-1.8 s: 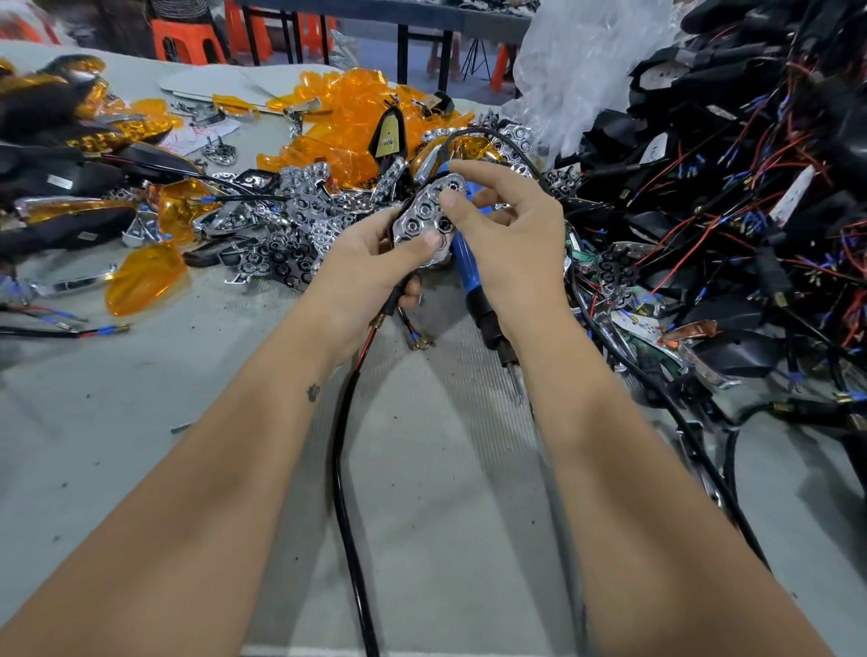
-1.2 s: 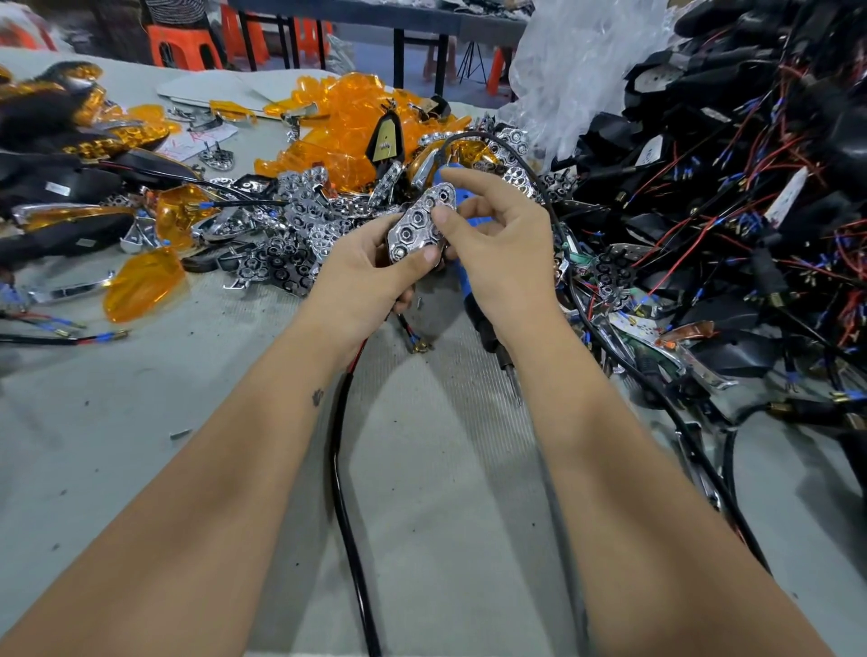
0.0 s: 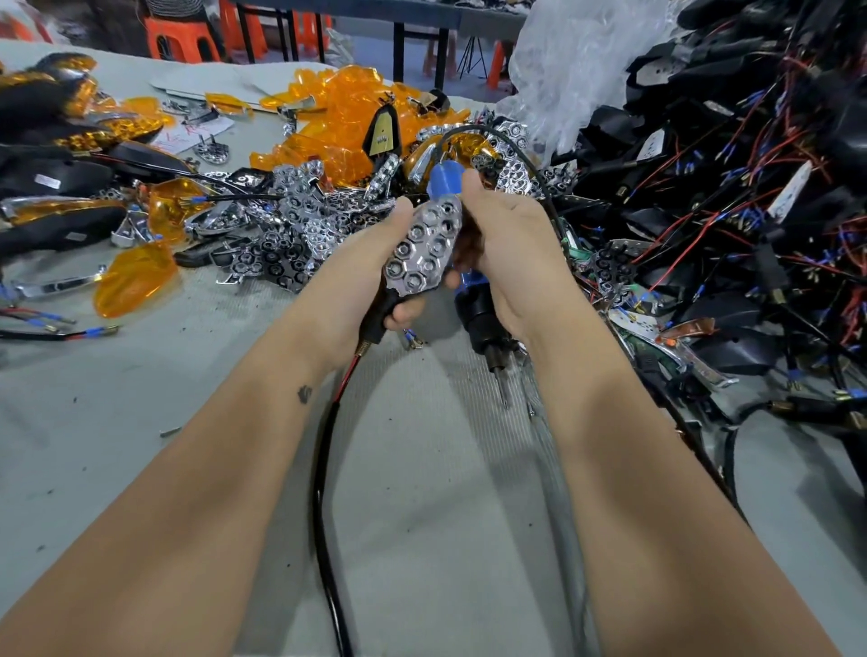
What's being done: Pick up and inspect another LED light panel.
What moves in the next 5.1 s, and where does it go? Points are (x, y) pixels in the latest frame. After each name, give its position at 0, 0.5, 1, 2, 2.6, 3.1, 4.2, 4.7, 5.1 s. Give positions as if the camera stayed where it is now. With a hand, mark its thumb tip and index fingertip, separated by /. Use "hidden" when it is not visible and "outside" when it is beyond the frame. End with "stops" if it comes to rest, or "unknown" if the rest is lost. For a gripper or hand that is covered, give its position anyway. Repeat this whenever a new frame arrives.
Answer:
chrome LED light panel in black housing with cable: (423, 249) (421, 250) (421, 250) (423, 231) (455, 212) (464, 206) (466, 204) (465, 207) (485, 201)
left hand: (413, 197)/(460, 225) (432, 205)/(451, 197) (431, 213)/(453, 194) (422, 218)/(447, 222) (395, 306)/(417, 266) (405, 314)/(417, 254) (398, 318)/(415, 241) (408, 321)/(422, 251) (395, 282)/(396, 288)
right hand: (458, 175)/(435, 231) (441, 193)/(420, 207) (435, 201)/(413, 208) (428, 205)/(426, 220) (460, 187)/(458, 165) (456, 203)/(481, 145) (458, 207)/(475, 165) (454, 207)/(463, 179) (473, 194)/(492, 165)

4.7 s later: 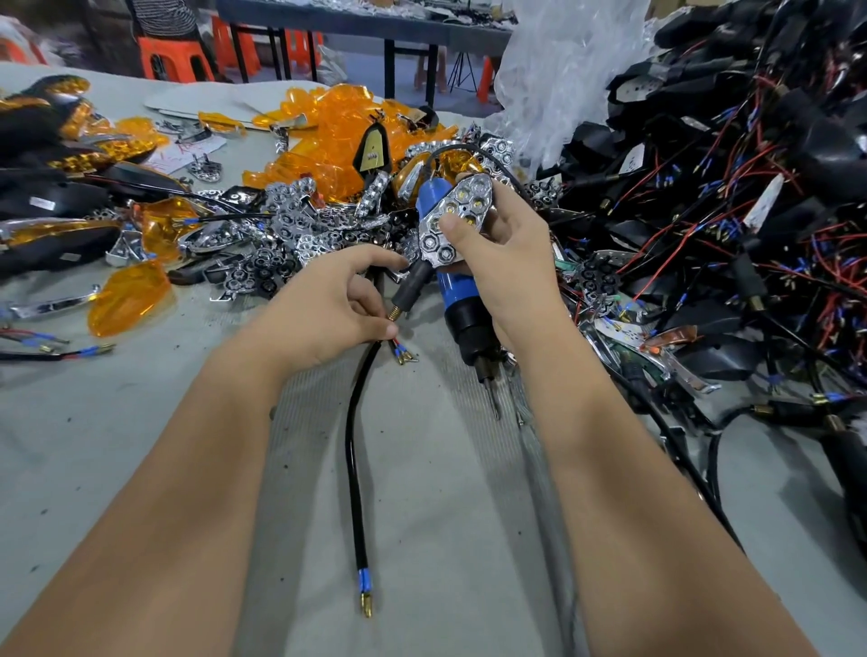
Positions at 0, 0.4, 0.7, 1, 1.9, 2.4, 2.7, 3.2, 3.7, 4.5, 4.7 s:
chrome LED light panel in black housing with cable: (451, 222) (470, 216) (468, 221) (473, 223) (474, 223) (470, 225) (471, 227) (472, 226) (456, 243) (453, 236) (452, 228)
left hand: (399, 333)/(411, 264) (386, 295)/(386, 301) (353, 266)/(365, 267) (357, 263)/(373, 254) (370, 287)/(382, 294) (384, 301)/(396, 255) (392, 309)/(413, 269) (385, 307)/(419, 267) (402, 362)/(435, 327) (392, 351)/(417, 334) (370, 318)/(399, 298)
right hand: (441, 222)/(449, 195) (459, 209)/(476, 181) (455, 213)/(466, 199) (458, 214)/(469, 199) (463, 214)/(474, 199) (471, 201)/(467, 196) (479, 197)/(468, 200) (479, 199)/(467, 204) (458, 208)/(447, 207) (478, 191)/(449, 201) (481, 191)/(453, 198)

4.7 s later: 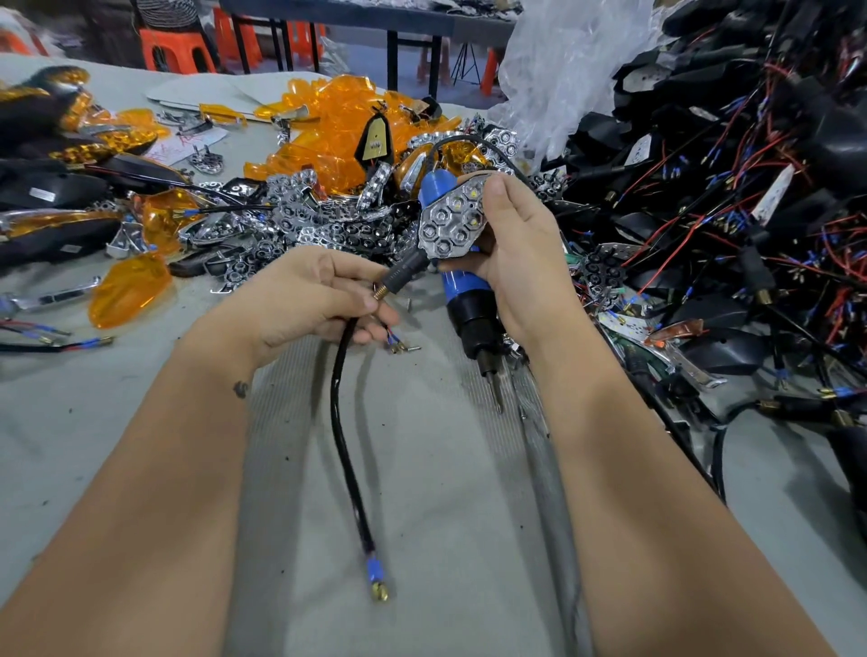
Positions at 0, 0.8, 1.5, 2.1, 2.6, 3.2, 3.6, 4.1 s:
chrome LED light panel in black housing with cable: (454, 219) (454, 220) (429, 244) (421, 240) (378, 230) (339, 246) (331, 251) (342, 248)
orange translucent lampshade: (130, 290) (130, 290) (130, 290) (130, 290) (130, 290) (130, 290) (199, 241) (305, 167)
left hand: (371, 311)/(400, 291) (375, 306)/(382, 303) (429, 240)/(429, 220) (411, 239)/(420, 242) (386, 229)/(383, 255) (275, 208)/(295, 219) (167, 295)/(203, 251) (324, 180)/(320, 141)
right hand: (483, 182)/(455, 189) (476, 180)/(448, 191) (441, 195)/(425, 219) (410, 205)/(439, 236) (405, 221)/(400, 196) (359, 279)/(360, 259) (362, 262)/(353, 239) (447, 213)/(426, 201)

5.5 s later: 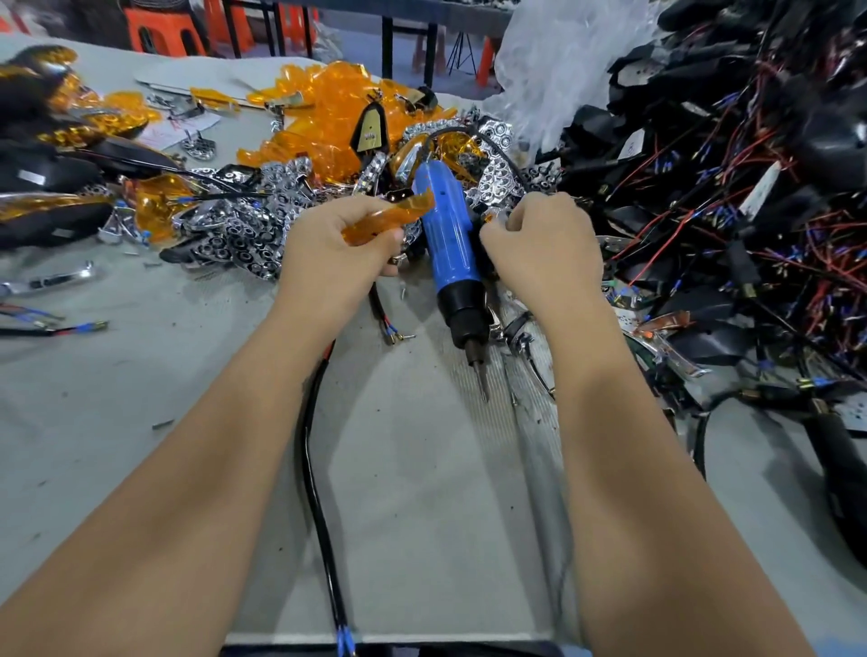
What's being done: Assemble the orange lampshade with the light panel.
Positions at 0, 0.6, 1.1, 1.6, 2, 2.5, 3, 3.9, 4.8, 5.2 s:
orange translucent lampshade: (387, 218) (381, 220) (390, 223) (392, 216) (400, 216) (398, 212) (401, 217) (383, 199) (406, 209) (393, 193)
chrome trim strip: (493, 217) (480, 181) (498, 168) (482, 178) (476, 181) (434, 211) (424, 201) (409, 196) (428, 233) (417, 212)
left hand: (394, 233)/(409, 213) (372, 230)/(364, 199) (379, 225)/(395, 211) (382, 223)/(385, 186) (396, 237)/(386, 190) (399, 233)/(387, 189) (403, 232)/(393, 189) (379, 200)/(376, 164) (409, 228)/(406, 194) (394, 207)/(381, 180)
right hand: (497, 219)/(517, 238) (477, 199)/(478, 191) (478, 189)/(516, 160) (448, 197)/(466, 190) (442, 181)/(476, 164) (407, 218)/(421, 204) (423, 203)/(433, 205) (421, 188)/(413, 191) (452, 248)/(444, 218) (443, 201)/(420, 179)

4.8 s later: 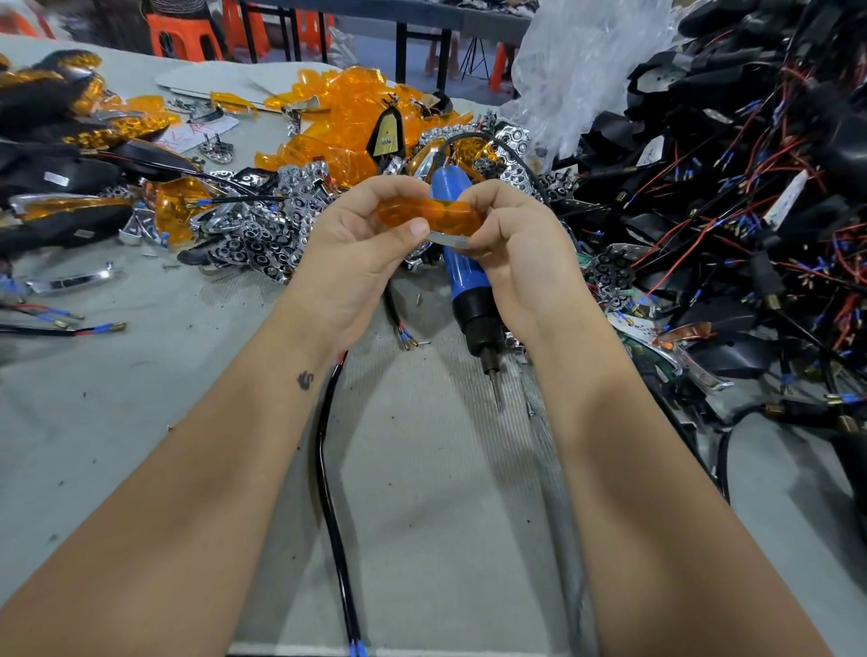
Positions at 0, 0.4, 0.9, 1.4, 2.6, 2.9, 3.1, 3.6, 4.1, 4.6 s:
chrome LED light panel in black housing with cable: hidden hidden hidden hidden (356, 244) (376, 248) (390, 255) (414, 233) (393, 230) (394, 236)
orange translucent lampshade: (427, 217) (415, 201) (409, 204) (405, 216) (443, 186) (440, 189) (452, 185) (492, 174) (446, 196) (412, 217)
chrome trim strip: (447, 240) (436, 218) (430, 204) (421, 213) (458, 185) (456, 189) (467, 185) (510, 173) (461, 184) (425, 221)
left hand: (427, 234)/(427, 201) (413, 214)/(402, 187) (396, 199)/(390, 181) (426, 219)/(408, 198) (322, 229)/(327, 249) (375, 237)/(334, 235) (390, 246)/(353, 235) (410, 244)/(432, 246) (396, 243)/(402, 235) (380, 202)/(425, 211)
right hand: (471, 255)/(464, 225) (462, 208)/(439, 185) (436, 215)/(435, 185) (436, 211)/(435, 204) (420, 202)/(444, 172) (414, 205)/(435, 172) (426, 195)/(448, 172) (469, 187)/(474, 179) (436, 186)/(437, 204) (393, 218)/(401, 189)

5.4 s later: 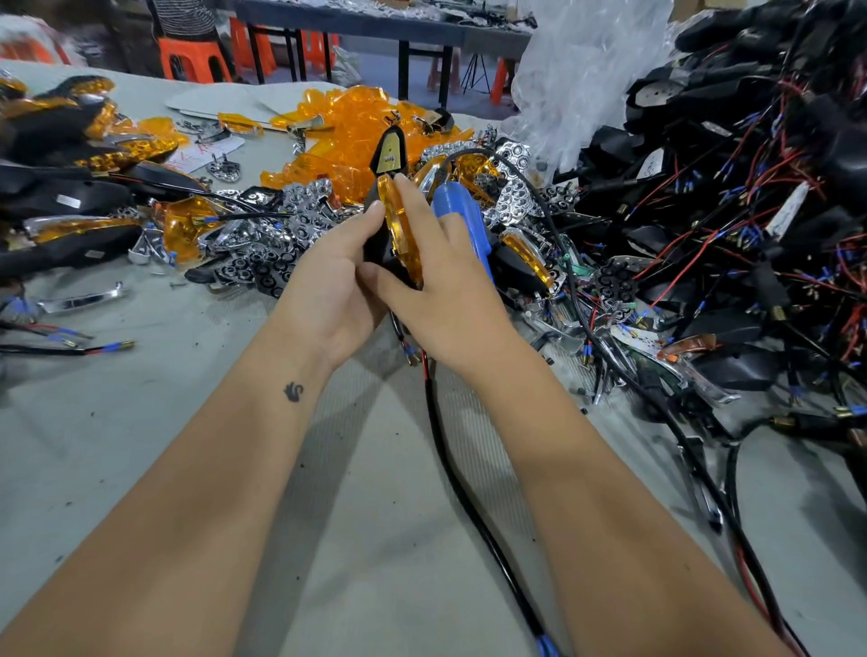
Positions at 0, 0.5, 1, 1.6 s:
chrome LED light panel in black housing with cable: (386, 244) (391, 254) (349, 249) (323, 260)
orange translucent lampshade: (401, 229) (410, 242) (367, 235) (334, 243)
left hand: (381, 207)/(415, 211) (390, 206)/(418, 212) (327, 198)/(373, 208) (279, 216)/(320, 225)
right hand: (362, 261)/(400, 169) (369, 267)/(392, 193) (337, 272)/(373, 219) (312, 277)/(344, 259)

